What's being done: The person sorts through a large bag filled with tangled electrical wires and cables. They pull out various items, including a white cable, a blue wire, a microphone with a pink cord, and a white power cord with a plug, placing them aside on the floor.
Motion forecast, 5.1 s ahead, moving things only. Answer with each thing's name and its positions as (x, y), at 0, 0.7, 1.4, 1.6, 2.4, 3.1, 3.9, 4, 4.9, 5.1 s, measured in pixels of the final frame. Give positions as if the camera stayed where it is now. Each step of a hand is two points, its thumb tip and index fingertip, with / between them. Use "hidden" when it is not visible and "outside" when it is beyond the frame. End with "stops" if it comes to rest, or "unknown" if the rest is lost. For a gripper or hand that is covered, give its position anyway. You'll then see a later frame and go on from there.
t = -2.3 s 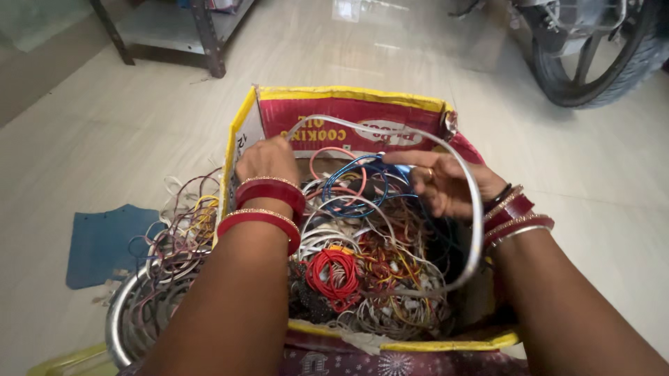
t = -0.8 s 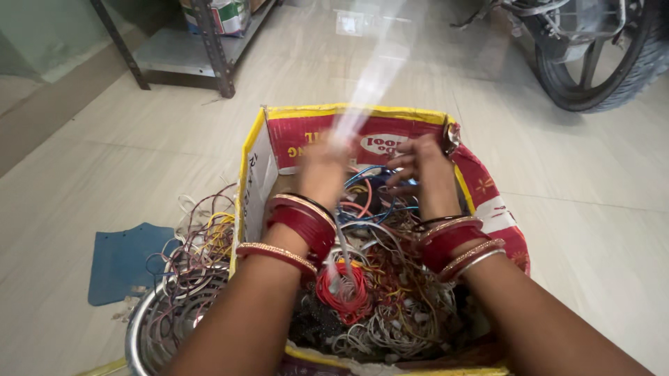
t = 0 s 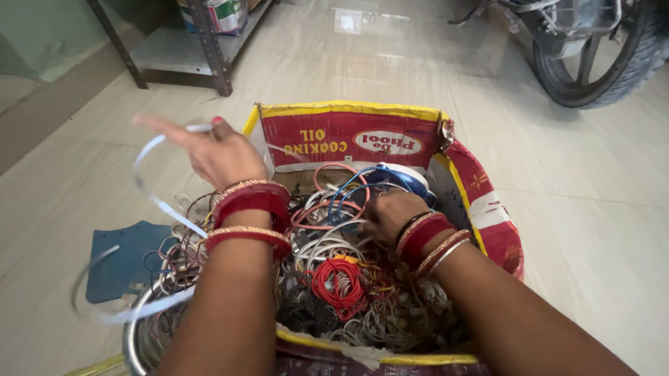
flat white cable: (157, 204) (172, 190) (237, 142) (225, 141) (169, 136) (166, 215) stops
blue wire: (355, 190) (368, 191) (359, 179) (368, 164) (425, 190) (401, 204) (351, 163) (355, 168) (386, 104) (391, 77)
left hand: (220, 128)/(135, 124) (220, 133)/(167, 105) (348, 155)/(350, 114) (360, 165)/(362, 107) (121, 131)/(151, 143) (332, 247)/(336, 223) (358, 169)/(351, 171) (363, 175)/(356, 178) (369, 200)/(383, 201) (363, 183)/(376, 193)
right hand: (364, 229)/(373, 219) (376, 210)/(380, 194) (372, 150)/(379, 140) (372, 140)/(377, 134) (263, 171)/(267, 144) (355, 224)/(358, 214) (417, 107)/(397, 112) (428, 103)/(401, 101) (363, 124)/(405, 66) (364, 99)/(417, 43)

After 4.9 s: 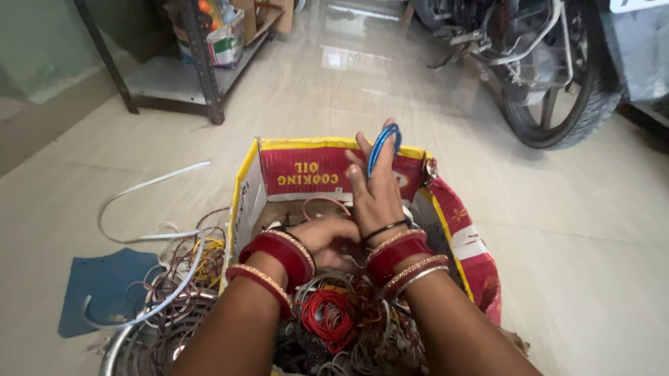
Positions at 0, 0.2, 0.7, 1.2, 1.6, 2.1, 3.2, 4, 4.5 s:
blue wire: (382, 151) (387, 131) (351, 168) (316, 168) (259, 169) (72, 162) (83, 172) (144, 282) (144, 282)
left hand: (361, 232)/(374, 233) (357, 217)/(367, 227) (320, 193)/(314, 172) (295, 182)/(310, 148) (248, 200)/(268, 168) (21, 175)/(57, 175) (54, 228)/(46, 241) (205, 216)/(199, 183) (307, 238)/(307, 223)
right hand: (358, 164)/(396, 116) (361, 143)/(406, 98) (323, 168)/(334, 166) (287, 247)/(288, 237) (266, 255)/(263, 251) (98, 260)/(69, 221) (48, 181)/(35, 191) (202, 220)/(197, 206) (350, 239)/(353, 219)

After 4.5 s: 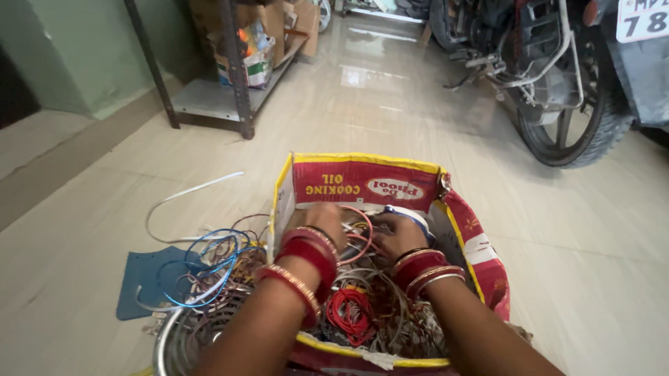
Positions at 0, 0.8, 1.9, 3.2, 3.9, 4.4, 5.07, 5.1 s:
microphone with pink cord: (355, 238) (351, 228) (346, 237) (365, 199) (369, 158) (357, 162) (369, 162) (367, 155)
left hand: (337, 235)/(337, 223) (359, 253)/(353, 234) (350, 284)/(332, 254) (352, 217)/(333, 198) (355, 185)/(338, 173) (342, 189)/(323, 179) (347, 183)/(340, 194) (343, 179)/(338, 190)
right hand: (373, 237)/(376, 221) (370, 241)/(368, 229) (360, 242)/(364, 241) (382, 201)/(408, 191) (388, 196)/(412, 177) (391, 184)/(390, 185) (367, 209)/(365, 216) (364, 209)/(363, 217)

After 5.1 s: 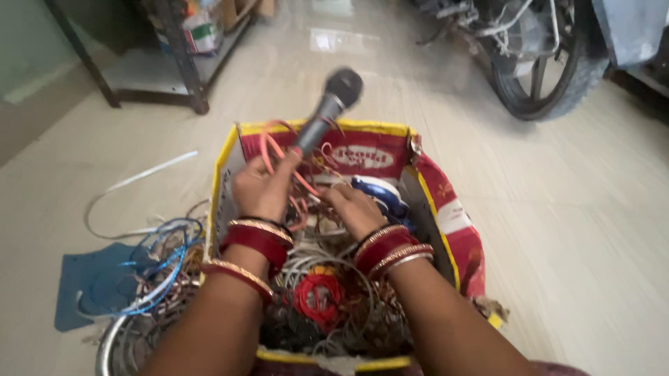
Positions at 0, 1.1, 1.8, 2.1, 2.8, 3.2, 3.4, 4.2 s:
microphone with pink cord: (322, 120) (326, 198) (327, 146) (338, 152) (408, 180) (407, 162) (393, 170) (391, 167)
left hand: (295, 151)/(291, 165) (349, 202)/(353, 189) (294, 159)/(303, 152) (300, 161)/(313, 157) (315, 185)/(322, 185) (316, 209)/(312, 212) (280, 167)/(279, 184) (345, 238)/(335, 203)
right hand: (324, 184)/(326, 193) (327, 164)/(333, 173) (364, 168)/(357, 175) (357, 165)/(345, 178) (409, 158)/(407, 161) (401, 159)/(398, 156) (373, 170)/(375, 166) (390, 150)/(379, 156)

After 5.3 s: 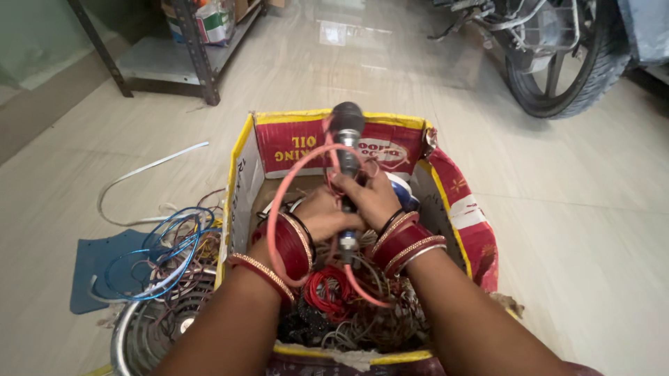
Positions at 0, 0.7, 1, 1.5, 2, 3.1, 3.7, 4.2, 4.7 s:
microphone with pink cord: (347, 178) (230, 63) (144, 2) (80, 82) (150, 227) (199, 284) (247, 243) (223, 269) (169, 261)
left hand: (360, 223)/(358, 198) (257, 125)/(242, 87) (196, 67)/(181, 23) (122, 151)/(101, 138) (175, 251)/(163, 249) (214, 194)/(190, 179) (249, 170)/(261, 163) (200, 183)/(203, 179) (70, 258)/(56, 253)
right hand: (337, 177)/(336, 164) (317, 211)/(326, 171) (293, 254)/(292, 197) (177, 101)/(167, 83) (177, 194)/(167, 173) (355, 158)/(368, 191) (310, 202)/(319, 188) (224, 162)/(220, 175) (330, 226)/(329, 208)

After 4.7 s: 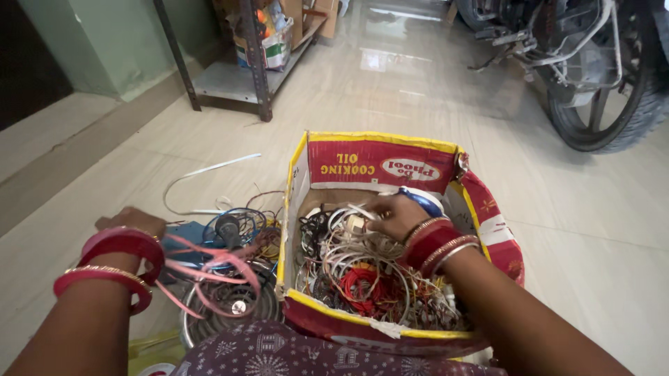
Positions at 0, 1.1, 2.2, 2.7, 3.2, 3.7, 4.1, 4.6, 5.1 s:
microphone with pink cord: (228, 245) (243, 233) stops
thin twisted orange wire: hidden (378, 177) (386, 149) (378, 155) (365, 163) (346, 160) (322, 145) (267, 161) (254, 164)
left hand: (159, 232)/(147, 228) (356, 163)/(360, 171) (373, 172)/(372, 175) (386, 174)/(378, 171) (398, 186)/(363, 168) (358, 159)/(348, 158) (339, 153)/(327, 149) (251, 152)/(221, 177) (274, 154)/(216, 168)
right hand: (367, 226)/(367, 211) (398, 201)/(409, 200) (390, 205)/(407, 184) (395, 205)/(418, 171) (380, 205)/(391, 186) (374, 216)/(386, 206) (385, 201)/(390, 214) (380, 223)/(390, 223) (388, 270)/(387, 256)

